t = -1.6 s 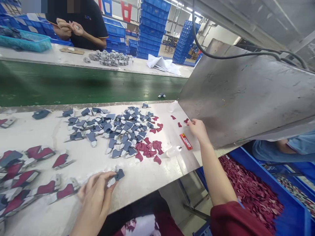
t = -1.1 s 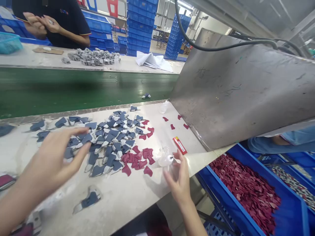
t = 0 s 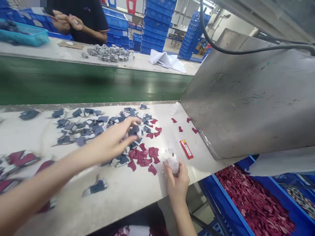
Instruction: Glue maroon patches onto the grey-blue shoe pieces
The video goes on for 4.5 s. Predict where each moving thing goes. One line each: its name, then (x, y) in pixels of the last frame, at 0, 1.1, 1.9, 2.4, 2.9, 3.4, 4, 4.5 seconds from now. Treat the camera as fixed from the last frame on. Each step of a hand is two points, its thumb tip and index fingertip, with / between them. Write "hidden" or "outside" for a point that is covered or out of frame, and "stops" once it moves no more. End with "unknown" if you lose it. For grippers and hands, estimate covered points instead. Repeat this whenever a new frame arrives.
clear plastic glue bottle: (173, 163) (153, 191) (138, 192) (141, 189) (145, 193) (136, 194) (131, 195) (138, 193)
grey-blue shoe piece: (134, 130) (111, 191) stops
left hand: (138, 137)/(142, 124) (109, 194)/(113, 186) (109, 192)/(113, 186) (111, 192)/(112, 185) (111, 192)/(112, 185) (107, 191)/(112, 185) (107, 192)/(112, 185) (110, 192)/(112, 185)
right hand: (167, 164)/(172, 159) (144, 189)/(146, 181) (130, 190)/(132, 185) (134, 186)/(134, 183) (139, 188)/(139, 187) (128, 191)/(130, 187) (125, 192)/(126, 188) (134, 188)/(134, 189)

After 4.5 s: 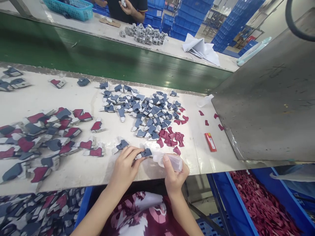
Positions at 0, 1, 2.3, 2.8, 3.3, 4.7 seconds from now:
clear plastic glue bottle: (169, 161) (199, 148) stops
grey-blue shoe piece: (145, 153) (142, 152) (145, 157) (148, 155) (148, 160) (143, 160)
maroon patch: (177, 150) (177, 150) (147, 158) (149, 161) (152, 164) (145, 159)
left hand: (143, 155)/(145, 151) (143, 156)/(143, 150) (145, 163)/(144, 151) (147, 162)/(146, 152) (150, 166)/(148, 154) (142, 165)/(143, 156)
right hand: (166, 157)/(164, 158) (190, 152)/(196, 151) (150, 158)/(150, 156) (155, 161)/(151, 161) (156, 162)/(152, 158) (144, 163)/(145, 156)

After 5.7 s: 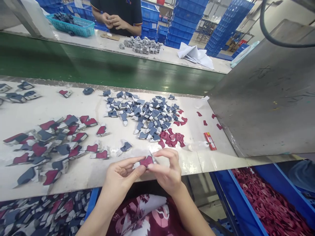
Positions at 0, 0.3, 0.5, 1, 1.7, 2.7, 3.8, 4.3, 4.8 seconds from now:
clear plastic glue bottle: (198, 146) (198, 146) (198, 146) (198, 146) (200, 162) (166, 158) (171, 160) (163, 158) (162, 157)
grey-blue shoe piece: (125, 147) (125, 147) (125, 147) (125, 147) (130, 148) (143, 154) stops
grey-blue shoe piece: (145, 161) (140, 159) (134, 160) (110, 152) (69, 139) stops
maroon patch: (147, 161) (142, 161) (136, 163) (111, 154) (69, 138) stops
left hand: (146, 166)/(146, 158) (141, 164)/(139, 154) (133, 163)/(132, 156) (62, 140)/(41, 130) (131, 152)/(129, 149) (140, 156)/(142, 153) (142, 156)/(142, 153) (140, 156)/(142, 153) (138, 157)/(142, 154)
right hand: (151, 166)/(150, 162) (149, 160)/(145, 152) (143, 160)/(139, 154) (191, 148)/(194, 144) (186, 154)/(197, 147) (158, 155)/(159, 152) (165, 156)/(164, 156) (157, 156)/(157, 153) (155, 155)/(156, 152)

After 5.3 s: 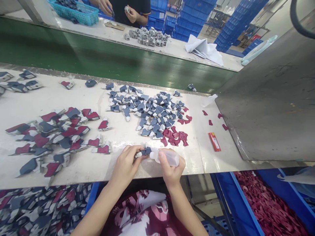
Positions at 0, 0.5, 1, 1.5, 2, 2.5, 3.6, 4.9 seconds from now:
clear plastic glue bottle: (166, 157) (171, 156) (176, 155) (216, 143) (218, 150) stops
grey-blue shoe piece: (145, 151) (145, 151) (145, 151) (141, 150) (141, 150) (141, 150) (147, 150) (153, 157)
grey-blue shoe piece: (191, 88) (191, 88) (191, 88) (191, 88) (167, 80) (169, 89) hidden hidden
maroon patch: (185, 143) (185, 143) (185, 143) (185, 143) (185, 143) (186, 141) (152, 153) (155, 161)
left hand: (142, 154)/(144, 151) (143, 154)/(144, 151) (144, 154)/(144, 151) (149, 137)/(146, 129) (164, 82)/(167, 78) (166, 91)/(166, 89) (146, 154)/(145, 148) (150, 162)/(150, 158)
right hand: (161, 153)/(159, 153) (167, 150)/(164, 154) (173, 149)/(170, 151) (209, 141)/(222, 142) (210, 146)/(235, 149) (185, 141)/(186, 142) (157, 152)/(156, 152) (159, 157)/(154, 152)

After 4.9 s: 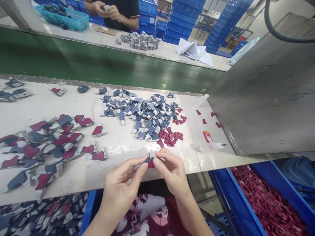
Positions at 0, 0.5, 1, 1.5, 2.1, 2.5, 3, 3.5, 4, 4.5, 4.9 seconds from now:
grey-blue shoe piece: (149, 160) (149, 156) (147, 157) (149, 169) (147, 172) (146, 171) (148, 176) stops
maroon patch: (151, 164) (149, 160) (149, 156) (149, 166) (149, 169) (147, 169) (152, 175) stops
left hand: (146, 165)/(146, 161) (143, 163)/(148, 157) (144, 161)/(145, 154) (148, 168)/(152, 162) (148, 170)/(153, 166) (147, 171)/(151, 169) (149, 175)/(155, 171) stops
right hand: (154, 160)/(150, 155) (150, 156)/(146, 153) (148, 165)/(153, 145) (152, 169)/(150, 167) (149, 177)/(156, 173) (147, 173)/(152, 172) (149, 180)/(163, 167) (150, 179)/(159, 169) (154, 181)/(162, 179) (151, 182)/(165, 174) (153, 181)/(160, 177)

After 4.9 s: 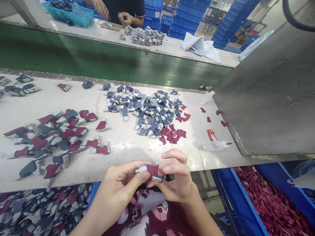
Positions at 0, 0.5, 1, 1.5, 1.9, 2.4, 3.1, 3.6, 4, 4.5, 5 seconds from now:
clear plastic glue bottle: (216, 146) (216, 146) (216, 146) (216, 146) (216, 146) (216, 146) (213, 141) (218, 152) (218, 163) (176, 156) (173, 152)
grey-blue shoe piece: (151, 172) (152, 173) (151, 170) (147, 164) (141, 159) (65, 132) hidden hidden hidden hidden hidden
grey-blue shoe piece: (205, 87) (205, 87) (205, 87) (205, 87) (205, 87) (205, 87) (205, 87) (160, 76) (143, 131) (149, 148) (149, 147)
maroon patch: (154, 170) (156, 172) (155, 170) (150, 164) (143, 158) (66, 131) hidden hidden hidden hidden hidden
left hand: (151, 171)/(157, 167) (150, 175)/(155, 168) (152, 173)/(154, 164) (151, 168)/(150, 158) (145, 161)/(146, 156) unknown
right hand: (154, 175)/(162, 171) (164, 172)/(176, 181) (160, 174)/(165, 188) (159, 166)/(157, 177) (152, 160)/(150, 167) (173, 149)/(178, 150) (196, 144)/(203, 139) (201, 147)/(219, 146) (201, 153)/(217, 150) (167, 155)/(169, 148) (164, 150)/(166, 145)

